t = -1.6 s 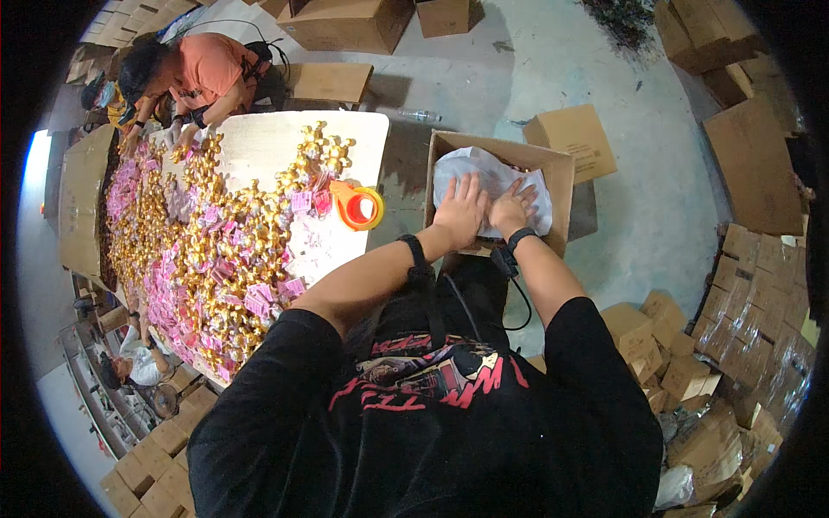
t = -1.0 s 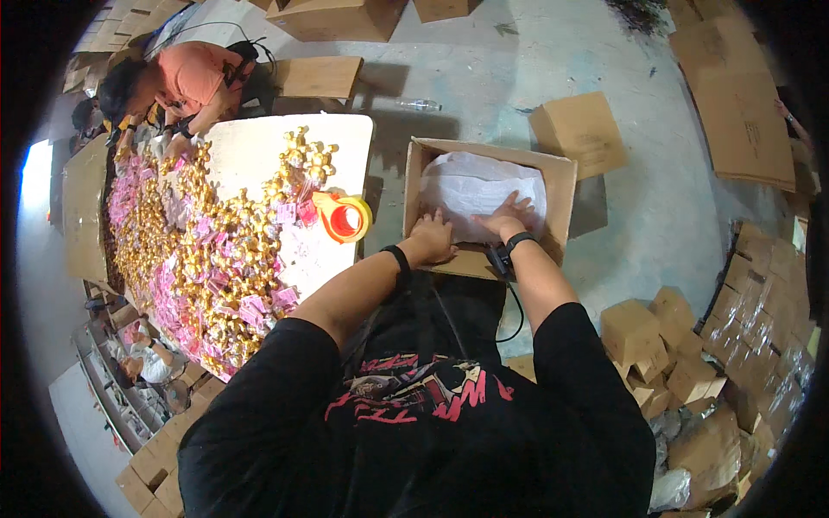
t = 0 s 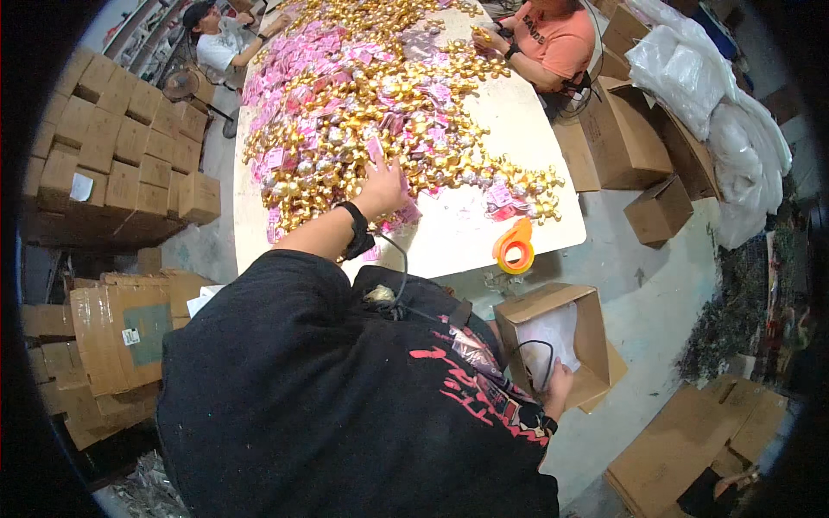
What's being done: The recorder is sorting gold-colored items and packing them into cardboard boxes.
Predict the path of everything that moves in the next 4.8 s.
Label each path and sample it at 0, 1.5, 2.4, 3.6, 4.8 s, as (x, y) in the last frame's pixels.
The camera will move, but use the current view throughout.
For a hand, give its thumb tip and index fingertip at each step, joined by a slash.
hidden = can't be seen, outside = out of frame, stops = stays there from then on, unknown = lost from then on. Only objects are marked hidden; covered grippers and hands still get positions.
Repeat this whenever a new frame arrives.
cardboard packing box: (554, 343) (576, 379) (556, 355) (551, 347) (520, 313)
bunch of gold trinkets with pink tags: (386, 175) (594, 333) (540, 365) stops
bunch of gold trinkets with pink tags: hidden hidden (327, 148) (278, 114) (374, 135)
left hand: (405, 193)/(395, 160) (600, 311)/(639, 302) (351, 158)/(327, 132) (278, 85)/(282, 83) (381, 66)/(402, 47)
right hand: (556, 357)/(559, 364) (593, 326)/(628, 309) (551, 387)/(550, 389) (540, 380)/(536, 385) (520, 211)/(545, 164)

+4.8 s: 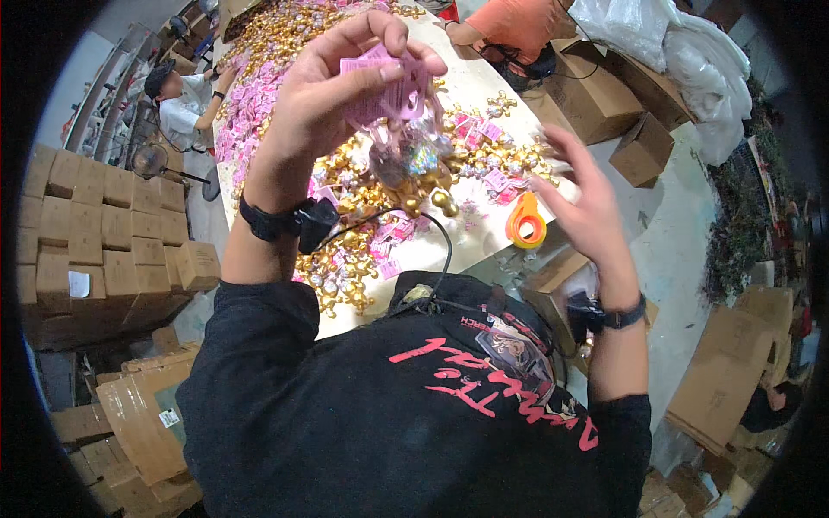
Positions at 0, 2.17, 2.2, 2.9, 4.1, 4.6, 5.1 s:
bunch of gold trinkets with pink tags: (402, 136) (439, 190) (438, 189) (471, 175) (681, 309) (634, 333) (619, 334)
bunch of gold trinkets with pink tags: hidden (309, 213) (309, 213) (347, 207) (528, 168) (645, 284) (602, 281)
left hand: (392, 67)/(407, 45) (425, 196)/(420, 161) (428, 198)/(420, 159) (334, 208)/(337, 192) (496, 68)/(511, 53) (646, 256)/(660, 255) (601, 278)/(602, 269)
right hand: (538, 180)/(546, 131) (410, 182)/(425, 148) (407, 183)/(424, 147) (447, 150)/(450, 115) (700, 298)/(723, 257) (646, 331)/(662, 315) (633, 334)/(644, 328)

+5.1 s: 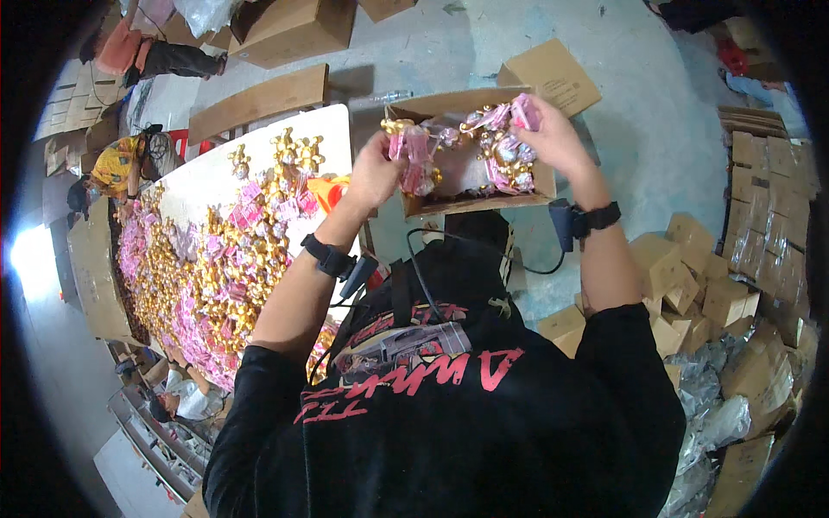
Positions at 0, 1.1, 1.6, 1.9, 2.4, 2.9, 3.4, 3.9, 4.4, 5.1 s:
cardboard packing box: (471, 153) (481, 139) (498, 138) (487, 141) (492, 121) (487, 125) (484, 136) (474, 148) stops
bunch of gold trinkets with pink tags: (510, 140) (491, 160) (491, 160) (491, 160) hidden hidden hidden hidden hidden hidden
bunch of gold trinkets with pink tags: (414, 153) (438, 169) (438, 169) (438, 169) hidden hidden hidden hidden hidden hidden
bunch of gold trinkets with pink tags: hidden hidden hidden hidden (269, 361) (265, 354) (203, 386) (137, 372) (260, 357) (313, 272)
left hand: (409, 153)/(404, 142) (293, 249)/(275, 246) unknown
right hand: (514, 129)/(518, 104) (465, 212)/(476, 184) (487, 198)/(501, 183) (485, 198)/(498, 181) (509, 170)/(517, 159) (504, 173)/(514, 163) (497, 179)/(507, 166) (392, 189)/(382, 152) (326, 287)/(329, 234) (422, 185)/(429, 149)

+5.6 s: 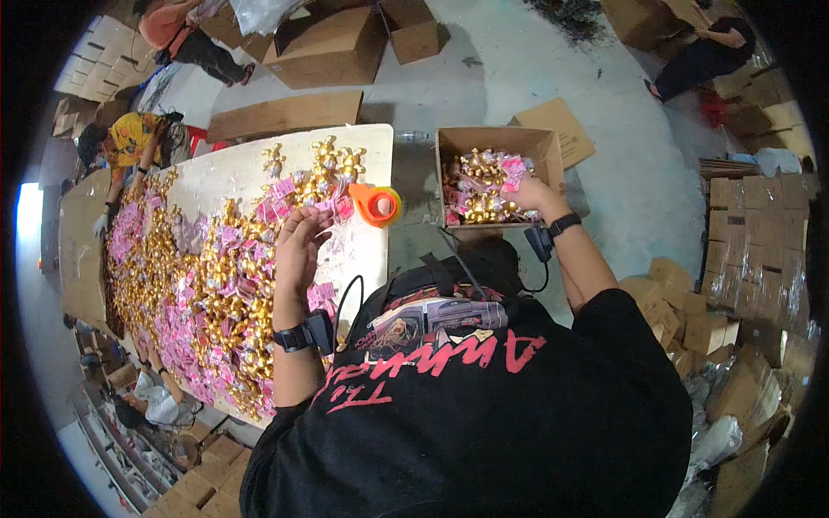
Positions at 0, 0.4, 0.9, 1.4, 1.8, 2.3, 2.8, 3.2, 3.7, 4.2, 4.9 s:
cardboard packing box: (499, 177) (499, 177) (499, 177) (502, 180) (503, 184) (500, 193) (496, 215) stops
left hand: (310, 215)/(315, 210) (366, 240)/(367, 240) (571, 8)/outside unknown
right hand: (500, 199)/(522, 180) (488, 201)/(528, 183) (520, 218)/(525, 211) (497, 242)/(502, 233) (514, 241)/(511, 230) (518, 252)/(508, 246) (500, 252)/(511, 238) (493, 263)/(503, 226) (512, 221)/(516, 217) (500, 238)/(536, 237) (501, 240)/(516, 239)

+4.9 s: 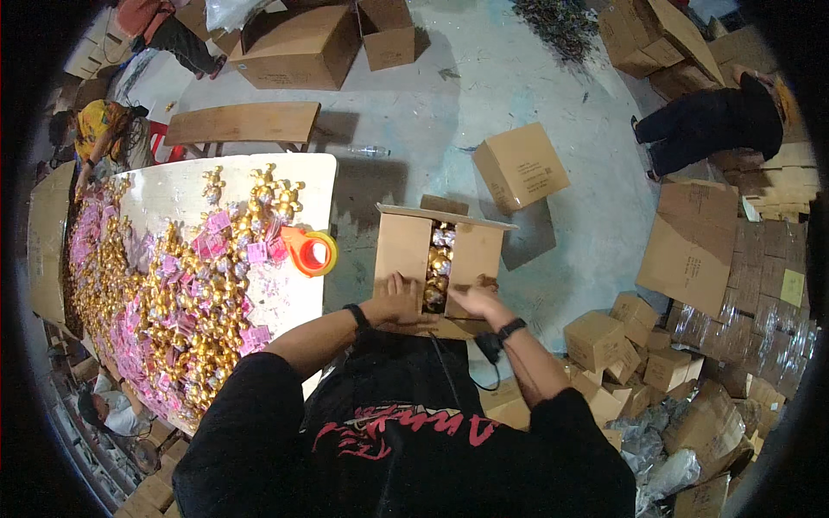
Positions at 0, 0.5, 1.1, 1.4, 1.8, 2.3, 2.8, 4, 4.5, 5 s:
left hand: (435, 322)/(410, 280) (414, 302)/(406, 263) (405, 282)/(376, 270) (407, 278)/(376, 268) (409, 284)/(397, 280) (403, 258)/(361, 227) (391, 292)/(394, 261) (398, 305)/(398, 263) (401, 298)/(406, 268) (406, 286)/(403, 258)
right hand: (445, 295)/(464, 289) (449, 313)/(464, 285) (447, 294)/(501, 275) (444, 290)/(503, 275) (441, 297)/(503, 282) (440, 297)/(498, 280) (433, 295)/(488, 275) (446, 272)/(461, 256) (447, 267)/(463, 234) (304, 274)/(315, 261)

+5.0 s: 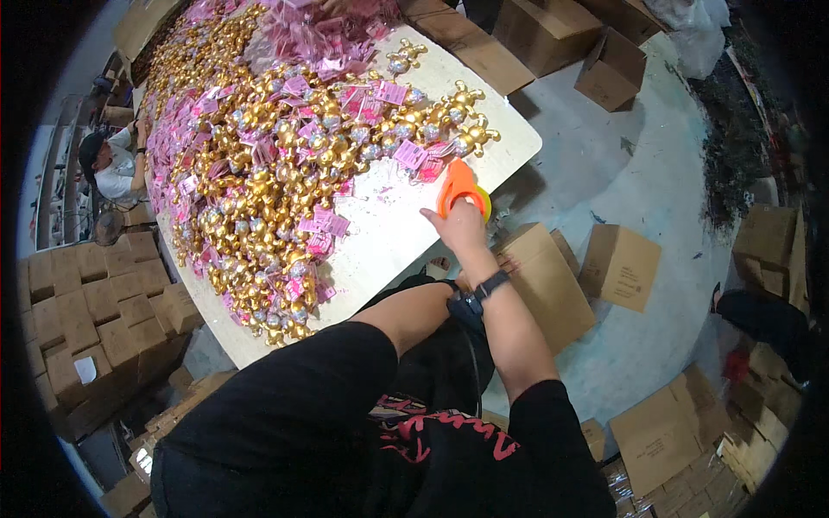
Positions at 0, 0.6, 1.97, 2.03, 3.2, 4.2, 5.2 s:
cardboard packing box: (541, 287) (532, 293) (521, 290) (535, 301) (551, 294) (555, 297) (540, 289)
orange tape dispenser: (462, 192) (531, 306) (522, 299) (533, 309) (629, 316) (500, 392) (458, 335)
left hand: (495, 288)/(511, 263) (489, 292)/(509, 273) (494, 236)/(478, 242) (503, 239)/(485, 242) (509, 271)/(497, 290) (518, 217)/(513, 218) (494, 289)/(474, 263)
right hand: (435, 208)/(451, 205) (530, 313)/(534, 312) (525, 301)/(538, 316) (526, 304)/(539, 319) (624, 315)/(619, 324) (497, 391)/(495, 401) (457, 318)/(462, 318)

